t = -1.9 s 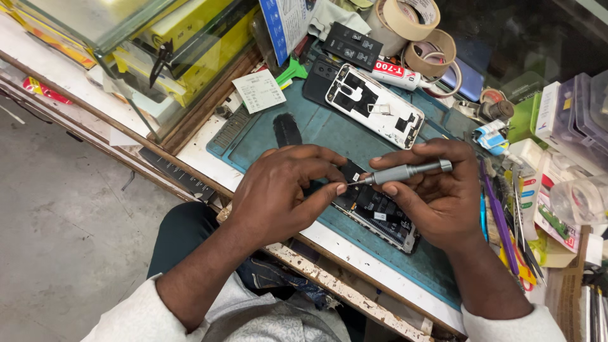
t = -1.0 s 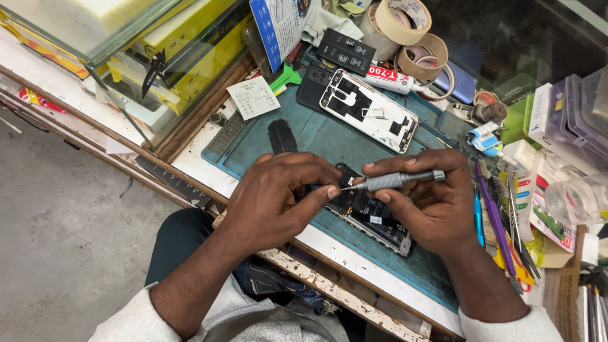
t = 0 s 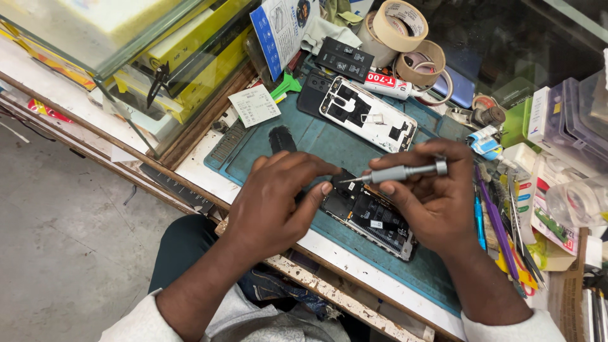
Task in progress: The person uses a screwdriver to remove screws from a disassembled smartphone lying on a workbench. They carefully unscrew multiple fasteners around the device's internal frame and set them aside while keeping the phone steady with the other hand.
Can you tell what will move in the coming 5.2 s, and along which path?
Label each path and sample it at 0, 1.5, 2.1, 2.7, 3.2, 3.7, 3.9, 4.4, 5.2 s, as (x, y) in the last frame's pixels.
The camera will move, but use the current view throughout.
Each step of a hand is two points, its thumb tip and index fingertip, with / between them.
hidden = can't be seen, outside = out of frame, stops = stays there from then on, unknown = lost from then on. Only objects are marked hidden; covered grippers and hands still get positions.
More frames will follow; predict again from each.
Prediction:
gray precision screwdriver: (397, 174) (359, 148) (368, 150) (371, 146) stops
left hand: (325, 187)/(333, 177) (336, 209)/(329, 194) stops
right hand: (389, 183)/(420, 151) (358, 161)/(356, 107) (364, 159)/(365, 115) (368, 159)/(372, 108) (365, 156)/(383, 97) (361, 159)/(377, 102) (360, 160)/(374, 105) (357, 160)/(370, 108) (358, 161)/(367, 114)

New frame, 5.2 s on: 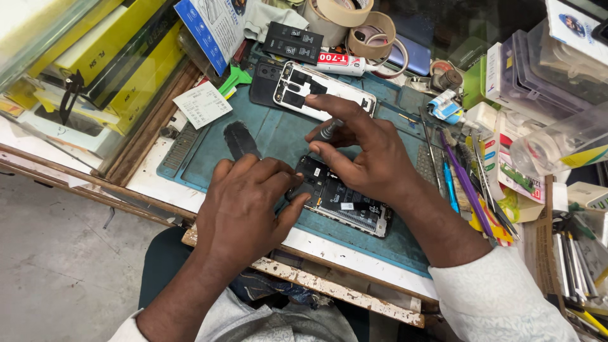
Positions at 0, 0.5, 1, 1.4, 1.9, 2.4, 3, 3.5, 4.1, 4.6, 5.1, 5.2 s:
gray precision screwdriver: (328, 131) (340, 125) (402, 92) (376, 100) (379, 100) (322, 153) (312, 158) stops
left hand: (303, 199)/(292, 184) (303, 200)/(292, 185) (302, 199)/(294, 183) (303, 199)/(294, 183) (298, 198)/(290, 180) (273, 195)/(285, 182) (275, 194)/(286, 186) (274, 200)/(285, 188) (285, 208)/(284, 190) stops
right hand: (315, 149)/(312, 99) (327, 137)/(339, 81) (388, 96)/(423, 47) (363, 110)/(380, 74) (363, 108)/(388, 66) (312, 164)/(318, 108) (304, 166)/(308, 116) (305, 166)/(311, 116) stops

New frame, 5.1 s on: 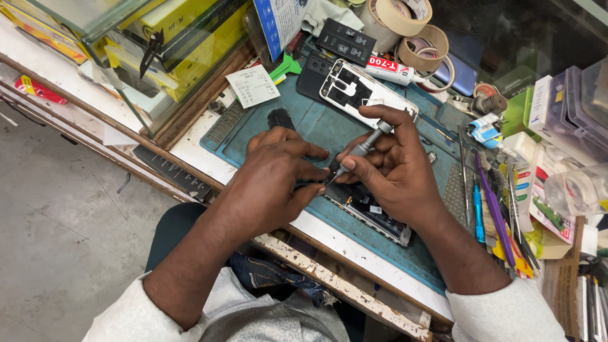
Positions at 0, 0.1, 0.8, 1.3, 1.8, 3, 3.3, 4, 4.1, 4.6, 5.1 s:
gray precision screwdriver: (359, 152) (359, 152) (358, 153) (358, 152) (360, 152) (364, 153) (363, 154) (354, 165) stops
right hand: (350, 158)/(363, 112) (348, 160)/(363, 112) (349, 160)/(360, 113) (350, 160)/(362, 112) (350, 161)/(363, 112) (345, 172)/(360, 119) (345, 171)/(362, 120) (338, 179)/(353, 128) (353, 179)/(356, 133) (338, 183)/(350, 135) (344, 182)/(351, 137)

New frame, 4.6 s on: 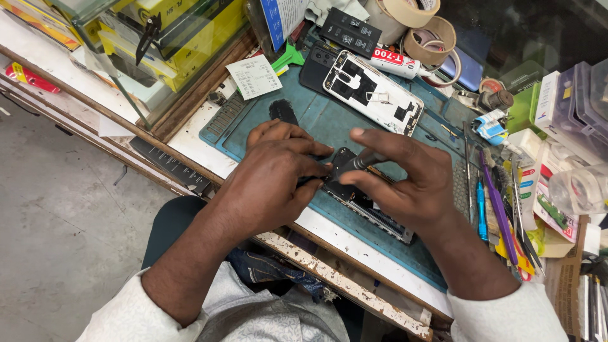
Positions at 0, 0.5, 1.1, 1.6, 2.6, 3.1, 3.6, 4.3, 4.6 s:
gray precision screwdriver: (359, 162) (360, 161) (356, 165) (352, 169) (462, 163) (456, 166) (465, 166) (495, 151) (504, 148)
small black speaker module: (436, 155) (436, 155) (436, 155) (436, 155) (426, 170) (404, 164) (407, 160) (447, 129) (460, 123)
left hand: (315, 185)/(325, 174) (316, 185)/(325, 174) (314, 185)/(326, 171) (313, 188)/(328, 169) (328, 180)/(346, 152) (406, 173)/(408, 142) (407, 159)/(405, 152) (378, 235)/(424, 165) (379, 234)/(407, 178)
right hand: (342, 179)/(356, 130) (348, 178)/(356, 132) (352, 182)/(356, 131) (340, 187)/(343, 145) (443, 175)/(443, 160) (424, 178)/(419, 163) (430, 178)/(424, 167) (449, 154)/(452, 130) (458, 148)/(467, 133)

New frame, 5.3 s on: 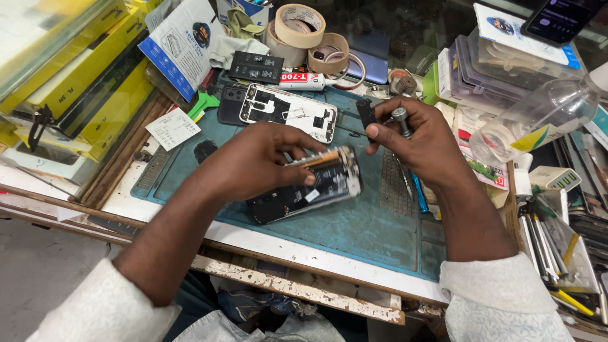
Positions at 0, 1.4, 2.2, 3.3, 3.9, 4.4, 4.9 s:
gray precision screwdriver: (404, 125) (383, 142) (378, 150) (386, 160) (376, 145) hidden hidden
disassembled black smartphone: (304, 185) (295, 179) (295, 176) (311, 180) (288, 196) stops
small black speaker module: (366, 115) (332, 139) (329, 140) (343, 153) (337, 196) stops
left hand: (313, 184)/(328, 151) (321, 132)/(317, 125) (323, 133)/(316, 133) (344, 156)/(308, 170) (337, 192)/(310, 180) (337, 188)/(305, 178) (336, 188)/(304, 180)
right hand: (369, 132)/(373, 119) (338, 157)/(351, 141) (341, 159)/(341, 162) (354, 181)/(356, 170) (358, 154)/(358, 145) outside outside

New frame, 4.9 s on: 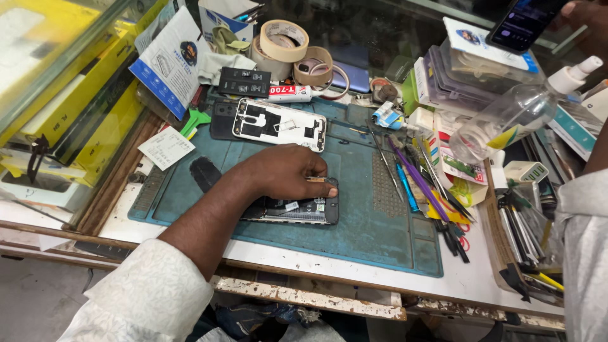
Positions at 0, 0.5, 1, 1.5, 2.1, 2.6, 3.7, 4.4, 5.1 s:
gray precision screwdriver: hidden hidden hidden hidden (375, 102) (369, 104) (324, 109) (319, 111) (366, 153)
left hand: (334, 195)/(302, 189) (335, 196)/(303, 191) (333, 198)/(301, 191) (332, 197)/(308, 190) (333, 204)/(321, 188) (333, 206)/(317, 189) (320, 200)/(319, 200) (329, 208)/(315, 201) (323, 220)/(325, 194)
right hand: (538, 5)/outside (459, 47)/(451, 45) (468, 36)/(459, 34) outside (356, 104)/(365, 107) (359, 114)/(352, 96) (315, 121)/(326, 81) (312, 121)/(321, 91) (363, 157)/(364, 121)

